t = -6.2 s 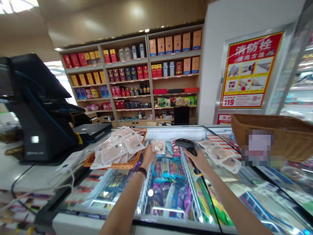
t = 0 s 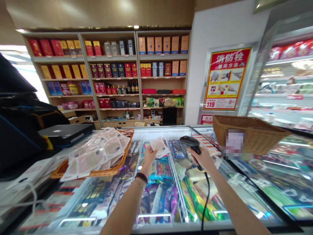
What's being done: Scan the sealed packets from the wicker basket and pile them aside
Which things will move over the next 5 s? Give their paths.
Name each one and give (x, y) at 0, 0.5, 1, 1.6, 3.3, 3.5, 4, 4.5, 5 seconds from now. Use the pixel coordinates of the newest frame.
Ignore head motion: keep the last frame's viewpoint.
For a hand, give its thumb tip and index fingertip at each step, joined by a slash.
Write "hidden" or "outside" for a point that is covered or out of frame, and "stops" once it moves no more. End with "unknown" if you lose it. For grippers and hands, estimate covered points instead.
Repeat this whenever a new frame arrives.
black handheld barcode scanner: (192, 145) (216, 143) (201, 144) (163, 148) (170, 152) (172, 151) (210, 145) (225, 149) (195, 146)
clear sealed packet with pink contents: (159, 148) (193, 142) (190, 147) (190, 147) (190, 147) (190, 147) (190, 147) hidden hidden
clear sealed packet with pink contents: hidden hidden hidden (110, 147) (151, 147) (151, 146) (167, 144) (195, 143) hidden
left hand: (160, 149)/(158, 146) (192, 141)/(191, 141) (163, 147)/(165, 143) (113, 154)/(106, 144) (151, 150)/(148, 146) (151, 149)/(148, 146) (167, 144)/(164, 144) (190, 147)/(191, 144) (152, 143)/(156, 138)
right hand: (188, 148)/(193, 156) (210, 142)/(212, 151) (196, 145)/(201, 155) (159, 152)/(165, 158) (168, 157)/(174, 163) (168, 156)/(175, 162) (205, 147)/(210, 155) (218, 149)/(222, 158) (191, 151)/(196, 156)

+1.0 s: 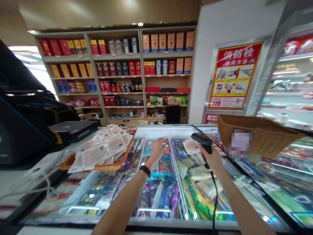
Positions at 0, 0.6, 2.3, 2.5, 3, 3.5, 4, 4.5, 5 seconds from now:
black handheld barcode scanner: (204, 143) (164, 146) (172, 150) (173, 149) (213, 144) (229, 149) (197, 145) (170, 144) (174, 144)
clear sealed packet with pink contents: hidden (114, 143) (153, 144) (153, 144) (169, 142) (198, 142) hidden hidden hidden
clear sealed packet with pink contents: hidden hidden hidden hidden hidden hidden hidden (108, 153) (112, 143)
left hand: (165, 145)/(167, 141) (116, 150)/(109, 140) (153, 147)/(150, 143) (153, 146)/(150, 143) (169, 142)/(167, 142) (193, 145)/(193, 143) (154, 140)/(159, 136) (101, 159)/(108, 146) (105, 135)/(105, 135)
right hand: (198, 144)/(203, 154) (161, 150)/(166, 156) (170, 155)/(176, 161) (170, 154)/(176, 160) (207, 146)/(213, 155) (222, 149)/(225, 158) (193, 149)/(198, 155) (166, 147)/(171, 152) (170, 147)/(174, 152)

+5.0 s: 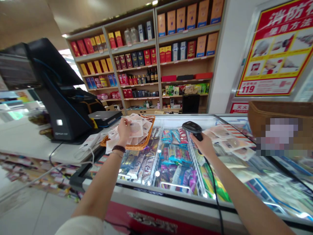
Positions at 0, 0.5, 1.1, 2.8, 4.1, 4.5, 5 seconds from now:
black handheld barcode scanner: (194, 131) (199, 131) (191, 136) (263, 141) (187, 131) (191, 131) (205, 135)
clear sealed packet with pink contents: (135, 128) (176, 132) (177, 135) (215, 133) hidden hidden hidden
clear sealed packet with pink contents: hidden hidden hidden hidden (137, 118) (154, 113) (178, 129)
left hand: (130, 121)/(129, 121) (172, 133)/(170, 125) (175, 136)/(175, 131) (211, 128)/(207, 126) (138, 123)/(138, 120) (151, 119)/(154, 114) (177, 133)/(175, 128)
right hand: (189, 133)/(193, 139) (194, 132)/(198, 140) (188, 140)/(192, 145) (254, 142)/(260, 153) (182, 134)/(188, 141) (185, 133)/(192, 140) (199, 137)/(205, 144)

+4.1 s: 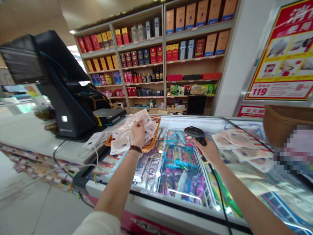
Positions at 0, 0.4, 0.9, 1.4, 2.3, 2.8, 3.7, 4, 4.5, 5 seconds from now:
black handheld barcode scanner: (197, 136) (202, 136) (218, 141) (210, 143) (283, 151) (292, 156) (195, 137) (199, 138) (205, 138) (203, 140)
clear sealed packet with pink contents: (143, 119) (162, 114) (187, 132) (187, 133) (218, 128) (245, 135) (241, 137) stops
clear sealed packet with pink contents: hidden hidden (149, 126) (149, 126) (149, 126) (149, 126) (149, 126) (151, 125) (166, 117) (180, 130)
left hand: (143, 124)/(143, 121) (158, 120)/(161, 115) (185, 136)/(183, 131) (185, 138)/(181, 131) (214, 131)/(208, 125) (228, 145)/(231, 141) (148, 132)/(143, 125) (148, 130)/(146, 127) (163, 123)/(163, 121) (182, 133)/(178, 133)
right hand: (192, 138)/(198, 146) (196, 137)/(203, 146) (211, 143)/(218, 151) (206, 148)/(211, 154) (272, 152)/(283, 165) (279, 157)/(288, 169) (190, 140)/(196, 148) (193, 140)/(199, 147) (198, 140)/(204, 148) (197, 142)/(203, 150)

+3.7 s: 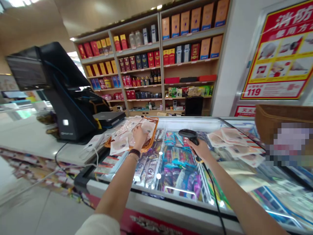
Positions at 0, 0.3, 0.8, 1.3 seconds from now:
black handheld barcode scanner: (190, 136) (194, 137) (199, 137) (197, 138)
clear sealed packet with pink contents: (147, 127) (149, 126) (163, 118) (177, 130)
left hand: (146, 132)/(141, 126) (146, 131)/(144, 128) (160, 124)/(160, 122) (179, 133)/(175, 133)
right hand: (185, 139)/(191, 146) (188, 139)/(194, 145) (193, 139)/(199, 146) (192, 141)/(198, 148)

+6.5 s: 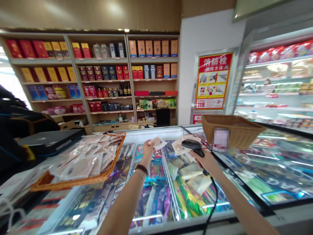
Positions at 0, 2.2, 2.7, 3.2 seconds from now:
clear sealed packet with pink contents: (158, 143) (188, 142) stops
clear sealed packet with pink contents: hidden (94, 157) (125, 139) (138, 145)
left hand: (154, 141)/(152, 140) (89, 156)/(88, 150) (123, 141)/(119, 144) (139, 148)/(134, 153)

